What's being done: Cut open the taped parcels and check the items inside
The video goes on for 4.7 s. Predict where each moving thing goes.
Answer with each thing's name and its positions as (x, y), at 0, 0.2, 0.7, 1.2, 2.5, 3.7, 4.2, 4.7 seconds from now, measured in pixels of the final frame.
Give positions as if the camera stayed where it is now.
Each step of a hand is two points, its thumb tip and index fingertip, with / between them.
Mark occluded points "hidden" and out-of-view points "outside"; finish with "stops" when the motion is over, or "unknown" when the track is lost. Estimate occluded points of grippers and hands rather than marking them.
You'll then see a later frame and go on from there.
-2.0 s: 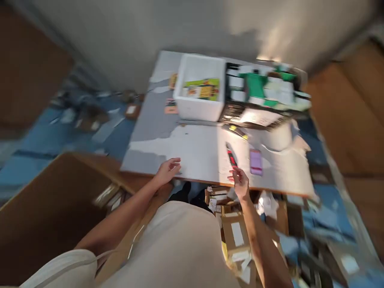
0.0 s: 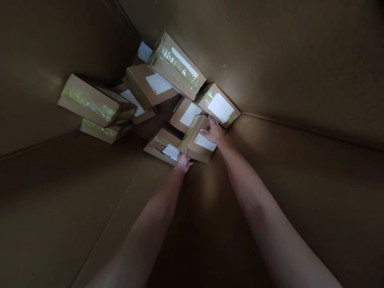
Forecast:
large brown parcel with yellow tape: (200, 139) (197, 142) (178, 154) hidden outside hidden hidden hidden
small taped parcel with wide white label: (96, 101) (96, 101) (96, 101) (96, 101) (96, 101) (95, 101) (132, 122) (146, 141)
left hand: (187, 147)/(187, 149) (185, 153)/(186, 152) (153, 172)/(145, 167) unknown
right hand: (201, 133)/(208, 118) (194, 135)/(203, 118) (203, 173)/(215, 157) unknown

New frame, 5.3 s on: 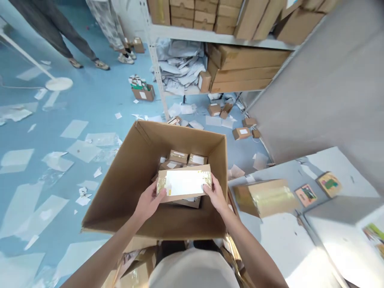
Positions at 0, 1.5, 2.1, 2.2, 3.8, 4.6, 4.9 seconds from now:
small taped parcel with wide white label: (184, 182) (284, 228) stops
small taped parcel with narrow white strip and labels: (178, 157) (178, 157) (178, 157) (178, 157) (174, 162) (178, 183) (200, 211)
right hand: (203, 185)/(208, 171) (320, 251)/(340, 243) (182, 220)/(181, 207) (180, 217)/(180, 205) (178, 162)/(182, 161) (193, 197)/(201, 180) (234, 260)/(237, 217)

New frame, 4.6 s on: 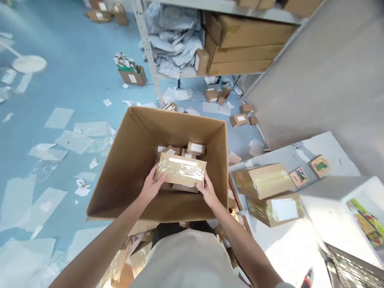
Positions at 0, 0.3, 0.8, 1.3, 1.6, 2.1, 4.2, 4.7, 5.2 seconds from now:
small taped parcel with narrow white strip and labels: (181, 171) (211, 200) (298, 255) outside (321, 273) (307, 253) (300, 257) (297, 253) (301, 252)
left hand: (165, 174)/(161, 163) (194, 205)/(184, 186) (279, 250)/(267, 213) (321, 272)/(315, 241) (308, 254)/(302, 233) (301, 243)/(293, 223) (300, 242)/(288, 233) (288, 252)/(283, 233) unknown
right hand: (197, 183)/(203, 167) (240, 235)/(240, 199) outside/(328, 278) outside outside outside/(325, 276) outside/(310, 279) outside/(302, 279) (305, 287)/(305, 278)

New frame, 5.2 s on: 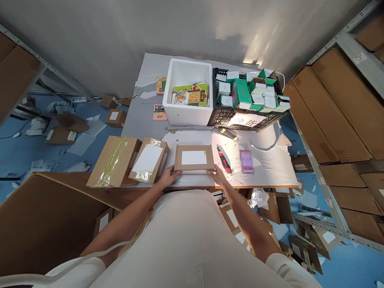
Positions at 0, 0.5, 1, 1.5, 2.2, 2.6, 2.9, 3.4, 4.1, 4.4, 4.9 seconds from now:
red and black utility knife: (224, 159) (224, 159) (224, 159) (224, 159) (224, 159) (224, 159) (224, 159) (224, 159) (222, 157) (225, 154) (195, 155)
right hand: (210, 173)/(209, 167) (212, 159)/(213, 167) (215, 160)/(210, 164) (210, 170)/(209, 162) (215, 163)/(211, 164) (210, 175)/(208, 163) (212, 160)/(212, 167) (212, 154)/(209, 160) (222, 166)/(227, 157) (226, 159)/(227, 150) (199, 160)/(189, 153)

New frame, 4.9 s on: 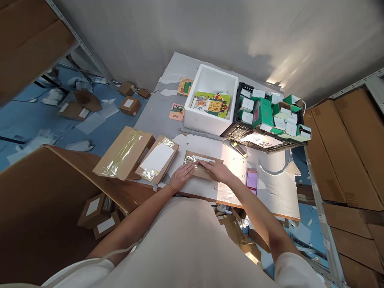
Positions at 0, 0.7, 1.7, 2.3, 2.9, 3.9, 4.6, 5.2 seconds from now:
red and black utility knife: (205, 164) (202, 162) (225, 169) (236, 174) (224, 168) (235, 175) (222, 167) (216, 190)
left hand: (191, 175)/(197, 169) (191, 174)/(196, 168) (191, 174)/(196, 169) (196, 176)/(197, 170) (204, 175)/(202, 152) (205, 174)/(200, 151) (192, 171)/(193, 160) (198, 147)/(201, 146)
right hand: (208, 170)/(200, 161) (208, 168)/(196, 160) (233, 174)/(218, 167) (241, 184)/(238, 170) (229, 186)/(225, 170) (231, 182)/(233, 175) (220, 168)/(220, 167) (216, 188)/(213, 186)

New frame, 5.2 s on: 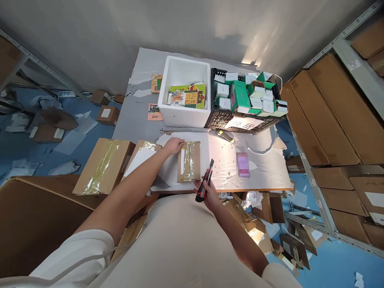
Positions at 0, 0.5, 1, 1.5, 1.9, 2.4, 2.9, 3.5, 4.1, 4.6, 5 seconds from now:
red and black utility knife: (205, 182) (216, 149) (214, 163) (211, 159) (211, 160) (215, 169) (221, 167) (215, 163) (213, 172) (214, 155) (214, 151)
left hand: (182, 144)/(185, 142) (174, 165)/(173, 161) (193, 167)/(188, 148) (194, 167)/(187, 148) (194, 167)/(186, 148) (194, 167)/(186, 149) (186, 170)/(171, 150) (174, 163)/(175, 168) (177, 181)/(174, 173) (173, 165)/(173, 170) (181, 172)/(177, 163)
right hand: (205, 180)/(203, 178) (214, 152)/(214, 150) (218, 172)/(216, 159) (215, 174)/(213, 158) (217, 173)/(213, 159) (219, 181)/(215, 165) (219, 170)/(219, 167) (210, 163)/(213, 163) (208, 179)/(211, 175) (210, 162)/(215, 164) (211, 157)/(214, 158)

